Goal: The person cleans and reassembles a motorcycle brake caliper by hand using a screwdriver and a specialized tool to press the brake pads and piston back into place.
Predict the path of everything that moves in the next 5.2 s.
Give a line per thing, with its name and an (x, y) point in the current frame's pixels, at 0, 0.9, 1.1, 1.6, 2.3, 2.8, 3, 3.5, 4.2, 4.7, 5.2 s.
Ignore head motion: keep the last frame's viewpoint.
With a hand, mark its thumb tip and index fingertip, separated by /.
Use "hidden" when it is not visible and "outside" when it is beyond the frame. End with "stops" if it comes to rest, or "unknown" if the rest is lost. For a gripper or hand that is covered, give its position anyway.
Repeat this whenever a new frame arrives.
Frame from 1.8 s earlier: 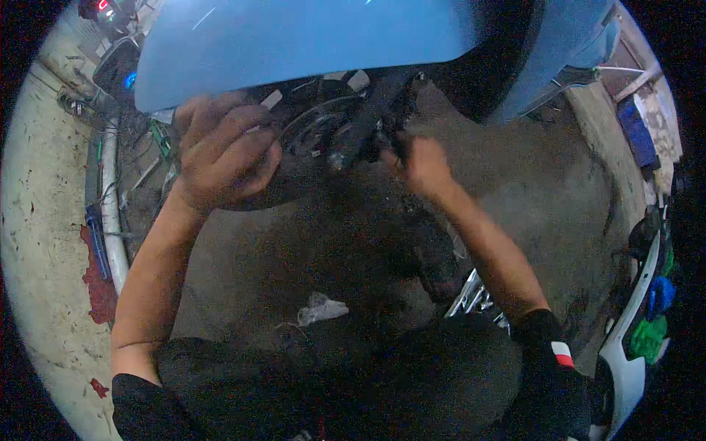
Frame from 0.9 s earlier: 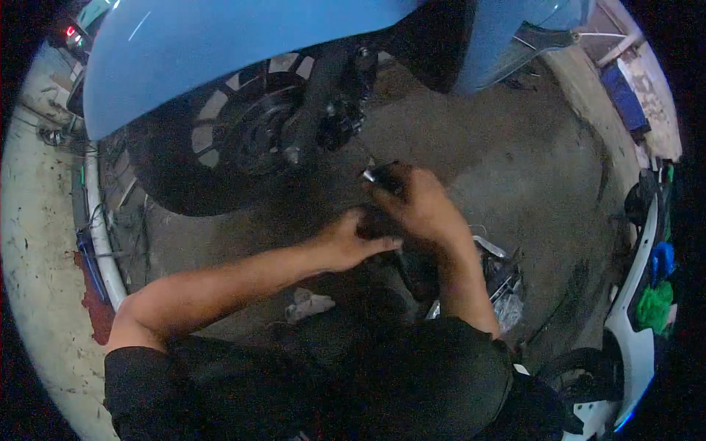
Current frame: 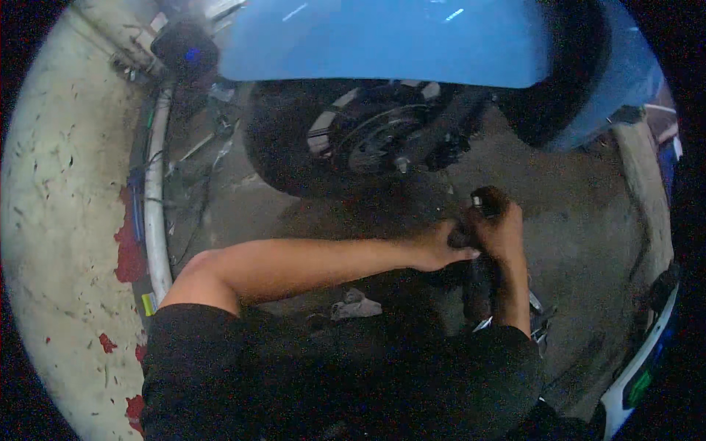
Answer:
left hand: (477, 256)/(463, 231) (348, 244)/(357, 232) (341, 232)/(343, 224) (337, 235)/(348, 224) (241, 167)/(207, 118) (288, 143)/(248, 91) (272, 142)/(246, 98) (227, 110)/(244, 95) (275, 217)/(281, 208) (267, 214)/(272, 215) (301, 233)/(307, 225)
right hand: (471, 210)/(479, 192) (506, 270)/(511, 261) (496, 270)/(503, 261) (490, 289)/(497, 277) (483, 292)/(490, 280) (481, 285)/(489, 270) (476, 292)/(486, 276) (476, 299)/(484, 283) (503, 354)/(508, 356) (494, 349)/(514, 345) (505, 355)/(505, 357)

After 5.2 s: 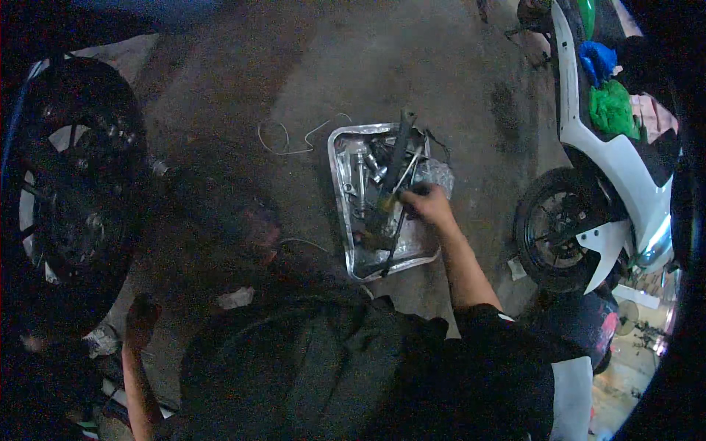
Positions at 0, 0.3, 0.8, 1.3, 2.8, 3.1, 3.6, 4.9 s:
yellow and black screwdriver: (396, 190) (390, 189) (383, 192) (389, 101) outside hidden hidden hidden
left hand: (156, 309)/(154, 297) (161, 307)/(154, 292) (158, 309)/(151, 296) (172, 305)/(162, 286) outside outside outside outside
right hand: (403, 196)/(407, 194) (374, 202)/(398, 182) (363, 214)/(383, 183) (374, 147)/(380, 120) outside outside unknown

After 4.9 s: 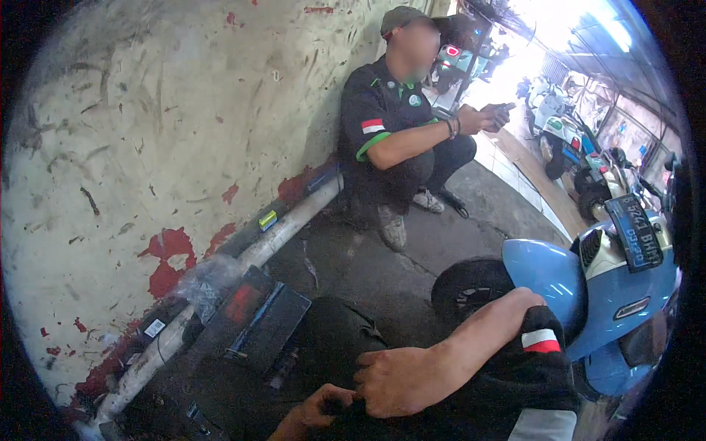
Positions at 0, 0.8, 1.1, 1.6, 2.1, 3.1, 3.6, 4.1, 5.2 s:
bunch of keys: hidden (417, 331) (331, 320) (321, 327) (314, 330) (296, 333) (272, 338) (252, 365) hidden
left hand: (342, 418)/(347, 395) (332, 398)/(343, 381) (305, 330)/(303, 316) (306, 334)/(305, 329) (299, 331)/(295, 326) (286, 333)/(272, 320) (256, 335)/(242, 327) (246, 360)/(225, 338) (239, 356)/(232, 341)
right hand: (391, 407)/(391, 396) (433, 328)/(410, 314) (327, 308)/(323, 297) (337, 323)/(332, 314) (333, 335)/(329, 323) (313, 330)/(307, 322) (269, 339)/(270, 337) (257, 364)/(260, 356) (242, 352)/(249, 345)

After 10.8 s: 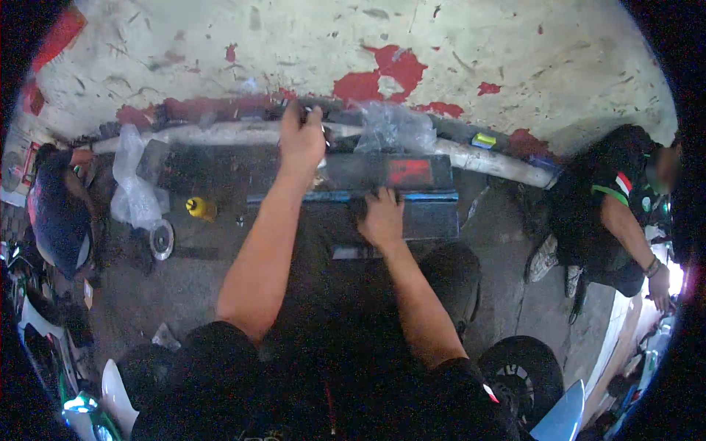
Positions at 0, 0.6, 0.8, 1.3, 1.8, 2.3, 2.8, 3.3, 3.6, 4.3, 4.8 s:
bunch of keys: (321, 163) hidden hidden hidden hidden hidden hidden hidden hidden (246, 218) (246, 218)
blue metal cantilever toolbox: (351, 198) (354, 202) (352, 206) (362, 217) (360, 217) (363, 208) (360, 202) (358, 219) (357, 220) (367, 220) (361, 223)
left hand: (328, 108)/(318, 98) (265, 202)/(254, 187) (262, 203)/(253, 187) (300, 200)/(296, 184) (297, 187)/(289, 175) (297, 132)/(286, 128) (300, 131)/(288, 124) (308, 135)/(298, 120) (305, 133)/(295, 119) (348, 239)/(341, 218) (327, 218)/(317, 207)
right hand: (369, 215)/(378, 193) (362, 219)/(368, 193) (365, 239)/(363, 223) (369, 274)/(359, 249) (363, 273)/(360, 246) (368, 257)/(369, 235) (363, 260)/(363, 255) (362, 295)/(359, 292) (359, 297)/(352, 292) (366, 304)/(364, 305) (426, 250)/(427, 244)

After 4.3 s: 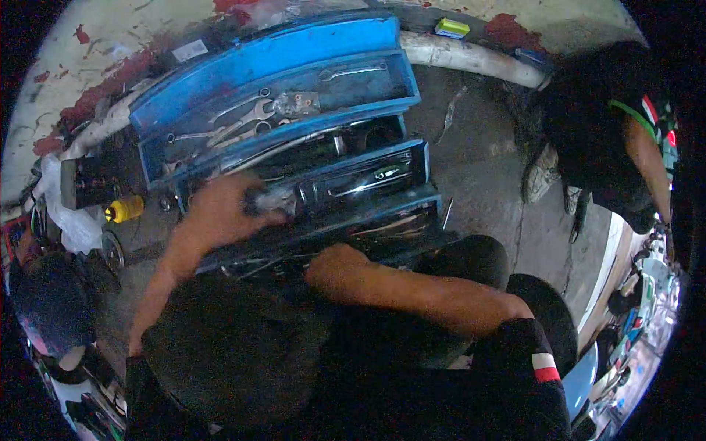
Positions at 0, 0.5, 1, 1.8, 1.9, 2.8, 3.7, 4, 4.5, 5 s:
blue metal cantilever toolbox: (296, 160) (284, 171) (284, 171) (284, 171) (272, 172) (243, 132) (250, 101) (241, 149) (252, 148) (252, 148)
short metal socket bit: hidden hidden hidden hidden hidden hidden hidden hidden (300, 132) (275, 141)
long chrome socket bit: hidden hidden hidden hidden hidden hidden hidden hidden (192, 193) (251, 128)
left hand: (263, 209)/(247, 181) (223, 195)/(207, 182) (166, 186)/(153, 183) (208, 316)/(202, 303) (210, 308)/(205, 296) (164, 200)/(154, 193) (153, 261)/(140, 247) (143, 267)/(129, 253) (178, 166)/(182, 151) (244, 121)/(240, 108)
right hand: (318, 282)/(318, 281) (381, 192)/(382, 181) (371, 182)/(373, 177) (344, 256)/(333, 238) (345, 251)/(345, 245) (304, 138)/(299, 110) (276, 33)/(286, 19) (284, 97)/(284, 76) (287, 152)/(298, 138) (262, 155)/(274, 146)

